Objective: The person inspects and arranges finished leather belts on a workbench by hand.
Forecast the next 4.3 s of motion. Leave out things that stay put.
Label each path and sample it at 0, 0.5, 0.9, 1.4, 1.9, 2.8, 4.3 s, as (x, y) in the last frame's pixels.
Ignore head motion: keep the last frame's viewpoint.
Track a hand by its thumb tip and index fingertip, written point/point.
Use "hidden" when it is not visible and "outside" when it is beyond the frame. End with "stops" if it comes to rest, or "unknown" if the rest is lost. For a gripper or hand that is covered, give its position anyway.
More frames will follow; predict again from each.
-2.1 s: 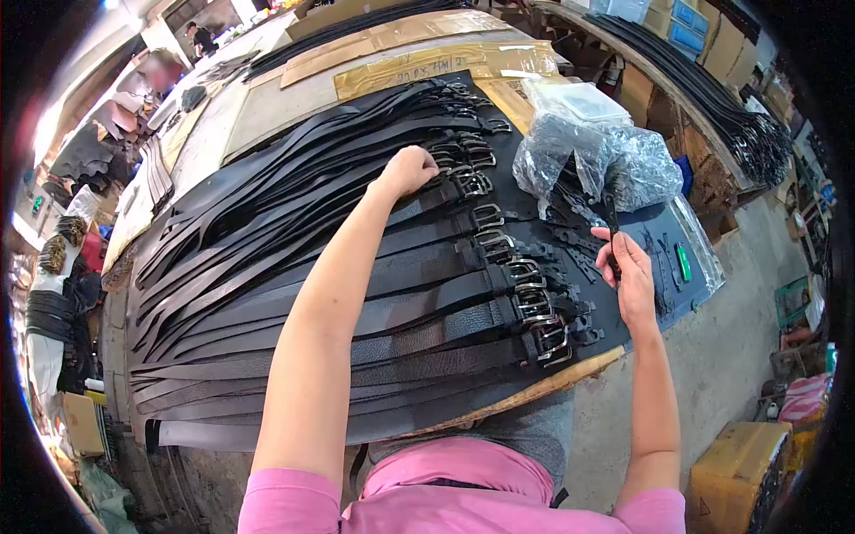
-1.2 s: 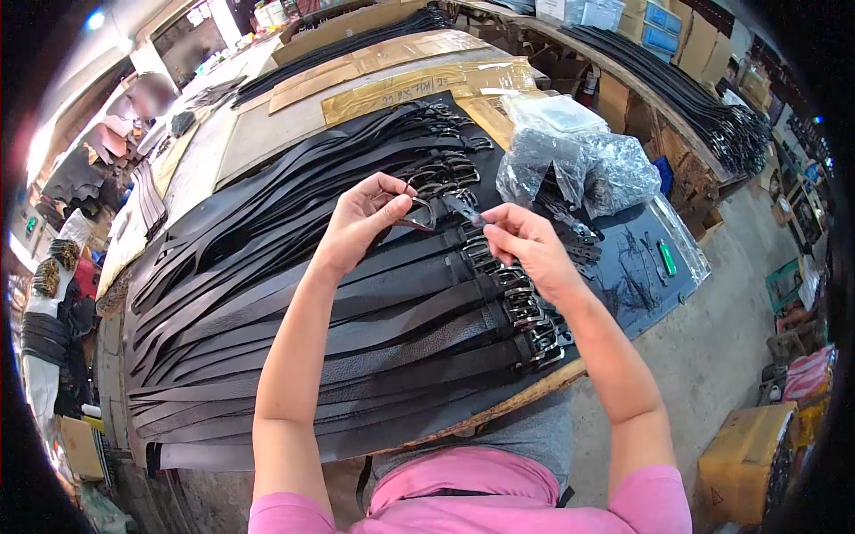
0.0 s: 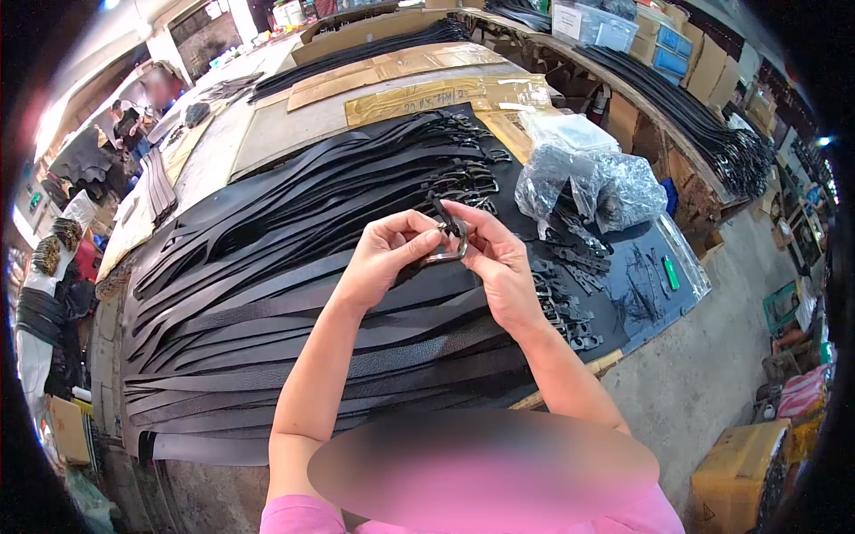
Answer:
black leather belt with metal buckle: (445, 244) (449, 250) (468, 286) (474, 334) (470, 291) (486, 245) (492, 246)
black plastic hang tag: (448, 223) (447, 240) (467, 287) (503, 339) (509, 287) hidden hidden
left hand: (437, 236)/(439, 240) (452, 253)/(449, 223) (467, 284)/(474, 274) (499, 345)/(482, 344) (503, 286)/(477, 297) (474, 241)/(472, 240) (467, 184)/(464, 184)
right hand: (452, 245)/(444, 207) (475, 265)/(453, 227) (495, 301)/(491, 300) (502, 340)/(514, 348) (512, 283)/(512, 296) (534, 228)/(527, 221) (600, 275)/(599, 267)

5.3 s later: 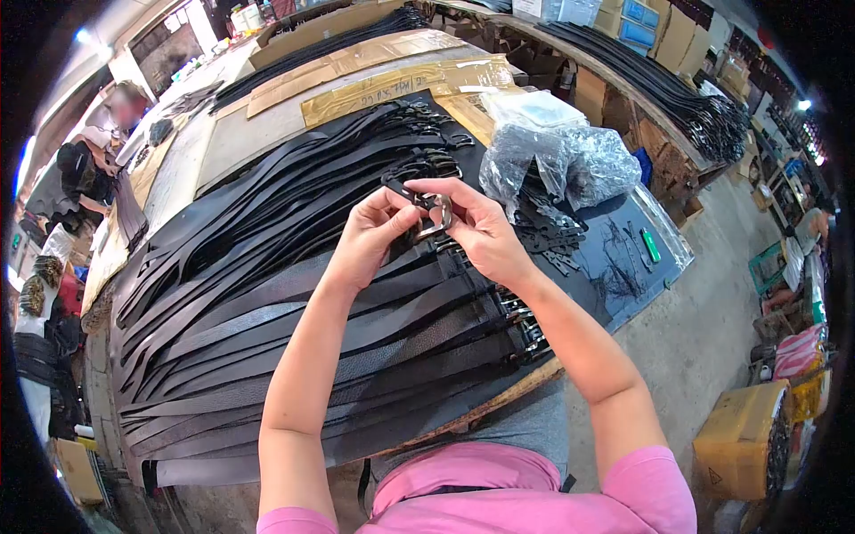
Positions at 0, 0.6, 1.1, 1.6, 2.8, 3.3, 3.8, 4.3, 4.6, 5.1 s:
black leather belt with metal buckle: (430, 216) (439, 238) (455, 261) (447, 235) (462, 241) (473, 253) (473, 253) (473, 253) hidden hidden
black leather belt with metal buckle: hidden hidden hidden hidden hidden (409, 183) (402, 188) (389, 210) (375, 198) (379, 219)
black plastic hang tag: (412, 196) (430, 229) (463, 257) (499, 225) (495, 242) hidden hidden hidden hidden hidden
black plastic hang tag: hidden hidden hidden hidden hidden hidden (540, 222) (531, 214) (414, 220) (350, 203)
left hand: (413, 210)/(410, 212) (435, 246)/(433, 226) (449, 261)/(463, 239) (472, 234)/(454, 236) (395, 177)/(395, 175) (407, 183)/(403, 183) (407, 200)/(402, 200) (385, 210)/(378, 212) (353, 192)/(352, 195) (362, 221)/(360, 218)
right hand: (440, 219)/(413, 190) (469, 237)/(441, 213) (483, 259)/(491, 270) (475, 203)/(485, 239) (490, 241)/(493, 249) (558, 227)/(554, 226) (537, 225)/(544, 220) (547, 221)/(536, 218) (434, 238)/(429, 227) (384, 219)/(358, 199)

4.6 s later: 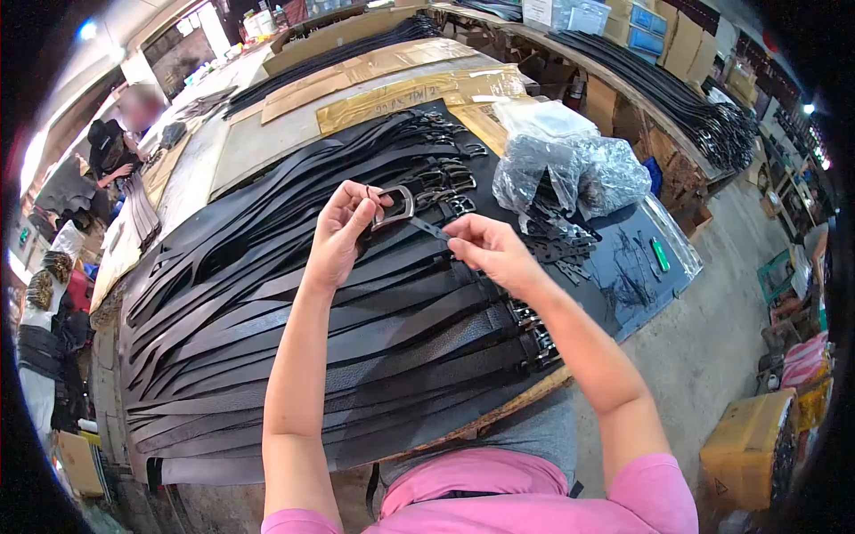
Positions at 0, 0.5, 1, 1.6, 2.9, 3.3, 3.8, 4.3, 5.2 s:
black leather belt with metal buckle: (391, 206) (392, 228) (422, 257) (429, 283) (454, 257) stops
black plastic hang tag: (430, 228) (369, 210) (419, 252) (443, 283) (485, 250) hidden hidden hidden hidden
left hand: (372, 200)/(371, 202) (380, 228)/(378, 225) (419, 265)/(420, 240) (432, 292)/(436, 281) (420, 195)/(422, 188) (456, 203)/(450, 202) (454, 203)/(451, 199) (437, 177)/(435, 175) (419, 188)/(420, 188)
right hand: (449, 246)/(444, 236) (402, 227)/(378, 207) (452, 260)/(437, 251) (449, 290)/(460, 291) (480, 256)/(480, 255) (565, 218)/(559, 214) (572, 255)/(574, 249) (594, 249)/(588, 241) (586, 256)/(576, 245)

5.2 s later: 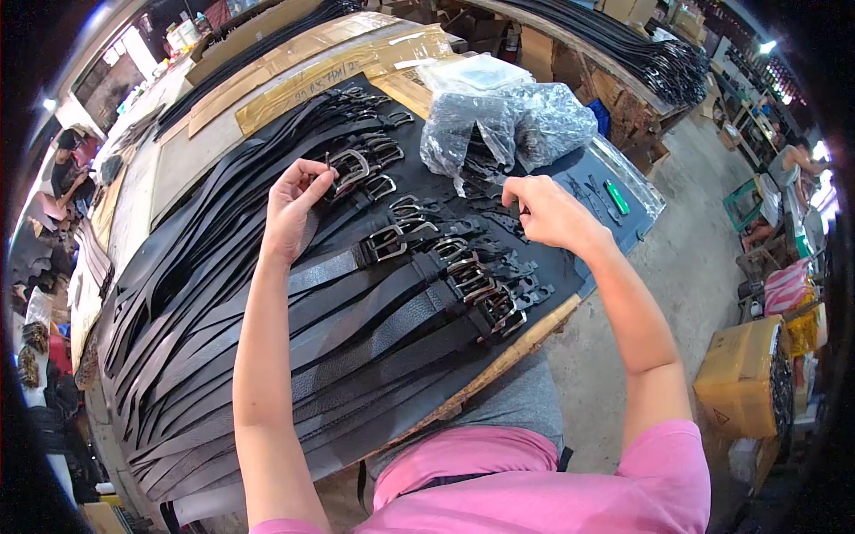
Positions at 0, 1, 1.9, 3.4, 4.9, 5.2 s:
black leather belt with metal buckle: (346, 170) (311, 181) (340, 223) (386, 237) (416, 236) (416, 236)
black plastic hang tag: (514, 210) (337, 185) (310, 211) (430, 225) hidden hidden
left hand: (328, 175)/(329, 174) (283, 183)/(284, 181) (327, 227)/(328, 213) (418, 229)/(402, 233) (375, 184)/(367, 180) (370, 187)/(362, 186)
right hand: (529, 214)/(516, 203) (351, 197)/(338, 174) (352, 226)/(313, 205) (424, 221)/(431, 239) (519, 234)/(522, 224) (521, 235)/(526, 229)

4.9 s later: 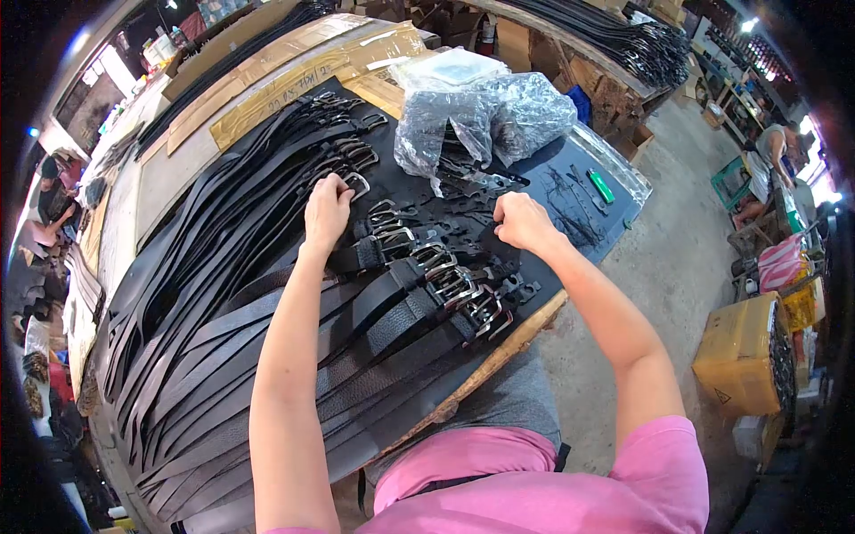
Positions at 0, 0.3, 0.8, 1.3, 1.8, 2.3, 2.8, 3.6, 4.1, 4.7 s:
black leather belt with metal buckle: (353, 187) (347, 187) (345, 190) (305, 178) (292, 193) (314, 212) (330, 219) (353, 205) (363, 199) (352, 194)
black plastic hang tag: (494, 211) (499, 213) (523, 188) (456, 188) (273, 189) (299, 214) (329, 216) (375, 198) (392, 195) hidden
left hand: (350, 191)/(341, 188) (343, 196)/(336, 195) (340, 198)/(335, 198) (300, 192)/(299, 190) (277, 205)/(279, 208) (305, 221)/(306, 211) (323, 230)/(329, 204) (355, 197)/(356, 200) (302, 186)/(305, 180) (322, 187)/(316, 184)
right hand: (501, 231)/(503, 221) (502, 233)/(507, 226) (522, 190)/(526, 185) (461, 192)/(455, 193) (302, 204)/(282, 174) (329, 207)/(301, 204) (349, 217)/(358, 222) (383, 202)/(380, 208) (383, 190)/(391, 199) (490, 186)/(486, 183)

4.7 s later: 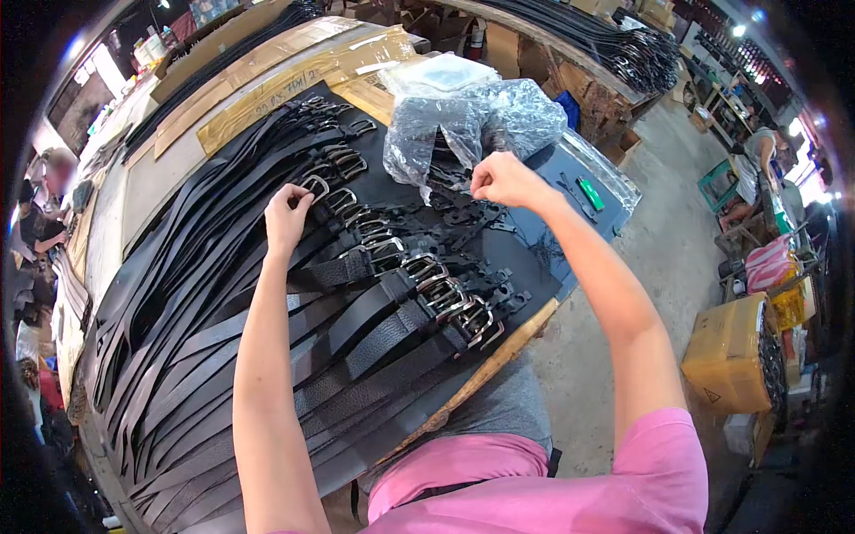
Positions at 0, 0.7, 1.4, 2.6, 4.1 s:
black leather belt with metal buckle: (313, 188) (280, 191) (260, 206) (290, 227) (303, 221)
black plastic hang tag: (470, 187) (472, 185) (248, 208) (275, 226) (345, 211)
left hand: (311, 195)/(304, 192) (276, 202)/(276, 200) (252, 214)/(255, 213) (285, 233)/(284, 227) (322, 222)/(316, 227)
right hand: (480, 195)/(476, 191) (482, 192)/(485, 188) (276, 221)/(253, 192) (304, 226)/(268, 219) (325, 209)/(344, 224)

